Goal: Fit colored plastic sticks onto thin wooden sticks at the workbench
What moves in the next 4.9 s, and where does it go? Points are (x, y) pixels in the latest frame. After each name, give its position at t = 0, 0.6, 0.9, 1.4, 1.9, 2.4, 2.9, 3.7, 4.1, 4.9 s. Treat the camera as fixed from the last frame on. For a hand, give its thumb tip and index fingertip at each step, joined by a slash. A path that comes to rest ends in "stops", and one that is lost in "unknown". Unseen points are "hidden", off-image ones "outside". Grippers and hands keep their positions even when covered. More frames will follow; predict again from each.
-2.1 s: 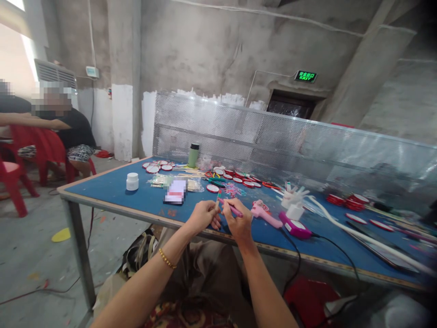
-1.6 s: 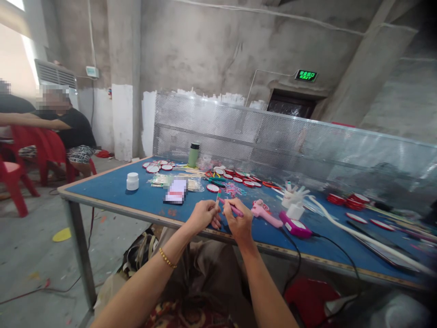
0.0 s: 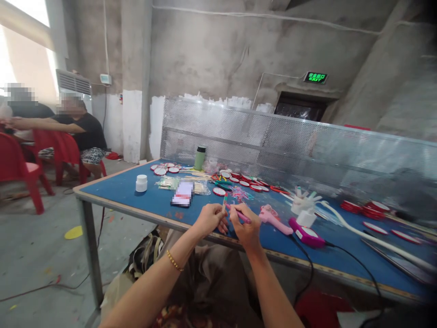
pink marker pen: (240, 214) (241, 214) (241, 214) (239, 215) (241, 215) (240, 214) (279, 226) (282, 232) (278, 235) hidden
right hand: (233, 209)/(229, 213) (235, 209)/(230, 212) (234, 209)/(229, 211) (234, 209)/(229, 212) (236, 208)/(231, 211) (235, 209)/(230, 211) (268, 217)/(263, 213) (279, 227)/(277, 225) (270, 228)/(264, 224) (256, 218)/(251, 211)

